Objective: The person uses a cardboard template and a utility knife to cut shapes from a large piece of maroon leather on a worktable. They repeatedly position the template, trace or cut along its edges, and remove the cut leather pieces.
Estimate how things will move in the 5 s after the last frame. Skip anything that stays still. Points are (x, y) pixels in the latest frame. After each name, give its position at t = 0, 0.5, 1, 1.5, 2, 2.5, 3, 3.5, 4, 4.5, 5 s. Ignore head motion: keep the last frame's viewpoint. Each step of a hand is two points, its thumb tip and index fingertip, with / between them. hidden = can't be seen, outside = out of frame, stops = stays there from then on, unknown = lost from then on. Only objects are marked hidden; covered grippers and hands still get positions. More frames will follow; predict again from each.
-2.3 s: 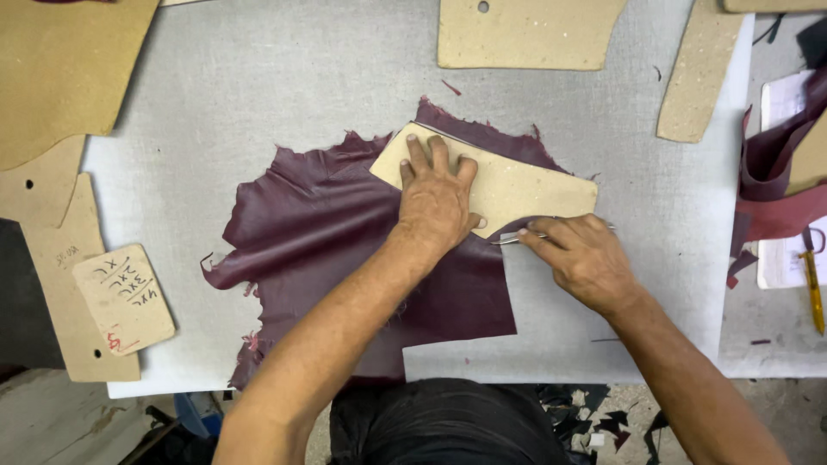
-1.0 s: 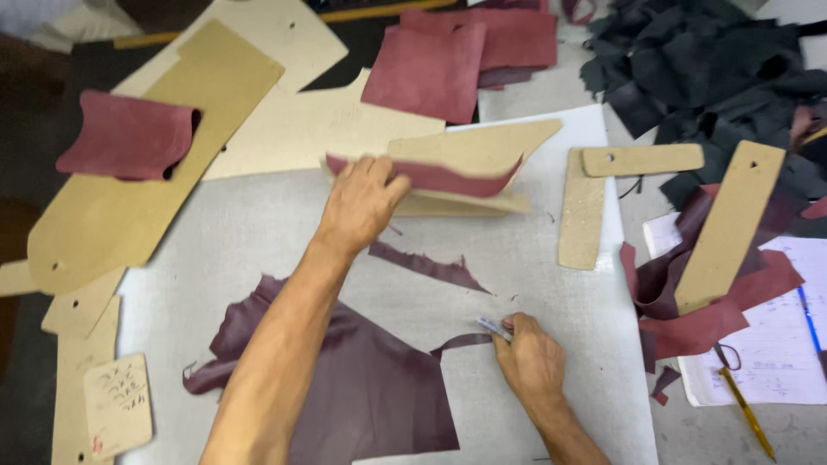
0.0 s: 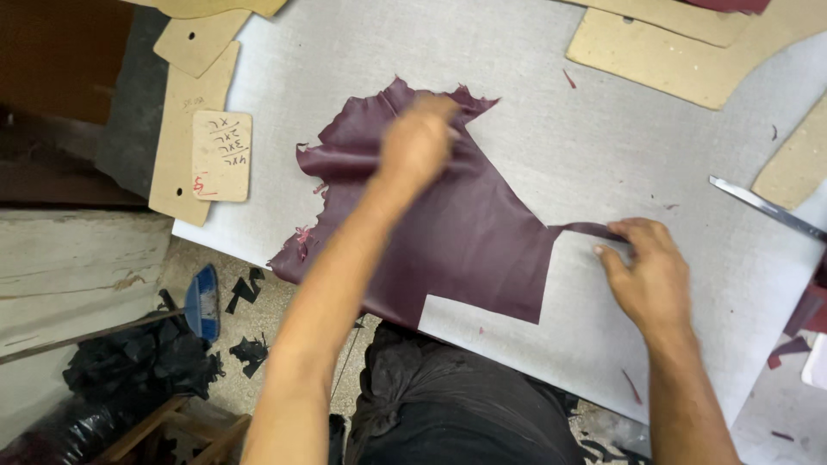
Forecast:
large maroon leather hide: (433, 220) (436, 216) (449, 212) (448, 196) (447, 190) (451, 193) (424, 178) stops
wide cardboard template with pointed tip: (678, 62) (678, 62) (678, 62) (678, 62) (678, 62) (678, 62) (689, 63) (723, 76) outside (519, 239) (494, 224)
left hand: (458, 145)/(457, 122) (427, 101)/(427, 89) (457, 69)/(455, 68) (487, 81)/(484, 71) (467, 151)/(469, 121) (471, 191)/(460, 133) (564, 336)/(597, 282) (424, 235)/(396, 186) (400, 239)/(366, 190) (410, 244)/(403, 215) (450, 249)/(433, 204)
right hand: (596, 244)/(611, 222) (559, 241)/(575, 243) (578, 239)/(588, 241) (391, 248)/(390, 198) (484, 110)/(494, 65) (519, 79)/(533, 66) (680, 96)/(747, 72) (755, 97)/(759, 88) outside (523, 164)/(527, 167) (556, 167)/(564, 151)

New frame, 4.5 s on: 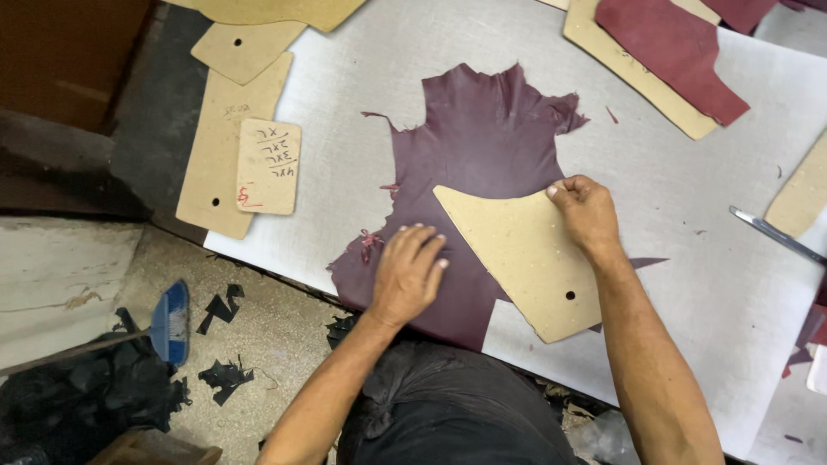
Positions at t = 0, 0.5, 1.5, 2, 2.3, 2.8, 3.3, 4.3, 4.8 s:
wide cardboard template with pointed tip: (536, 258) (521, 238) (524, 227) (537, 228) (527, 231) (665, 50) stops
notched rectangular cardboard template: (226, 145) (226, 145) (226, 145) (226, 145) (226, 145) (226, 145) (213, 158) (543, 276) (526, 225)
left hand: (446, 262)/(439, 233) (486, 267)/(469, 223) (417, 207)/(422, 170) (434, 202)/(463, 179) (442, 199)/(443, 186) (320, 98)/(313, 69) (169, 180)/(160, 179) (485, 196)/(494, 192) (489, 249)/(482, 210)
right hand: (553, 189)/(554, 192) (589, 192)/(595, 178) (546, 308)/(569, 287) (557, 312)/(578, 290) (565, 302)/(582, 283) unknown

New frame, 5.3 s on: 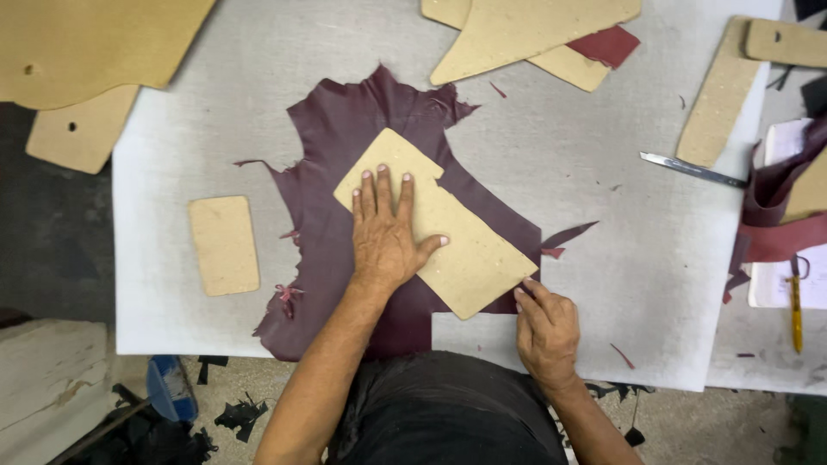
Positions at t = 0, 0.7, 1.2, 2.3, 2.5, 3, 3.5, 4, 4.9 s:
metal utility knife: (694, 169) (694, 169) (694, 169) (694, 169) (694, 169) (694, 169) (694, 169) (694, 169) (362, 162)
left hand: (449, 239)/(405, 174) (456, 233)/(423, 164) (451, 240)/(414, 176) (454, 235)/(423, 163) (452, 235)/(418, 162) (451, 232)/(415, 163) (452, 231)/(415, 166) (449, 233)/(414, 172) (460, 242)/(425, 177)
right hand: (513, 304)/(509, 288) (546, 248)/(552, 225) (474, 249)/(473, 220) (497, 229)/(500, 216) (504, 312)/(505, 291) (493, 313)/(502, 286) (489, 316)/(495, 288) (524, 295)/(525, 268) (396, 158)/(368, 150)

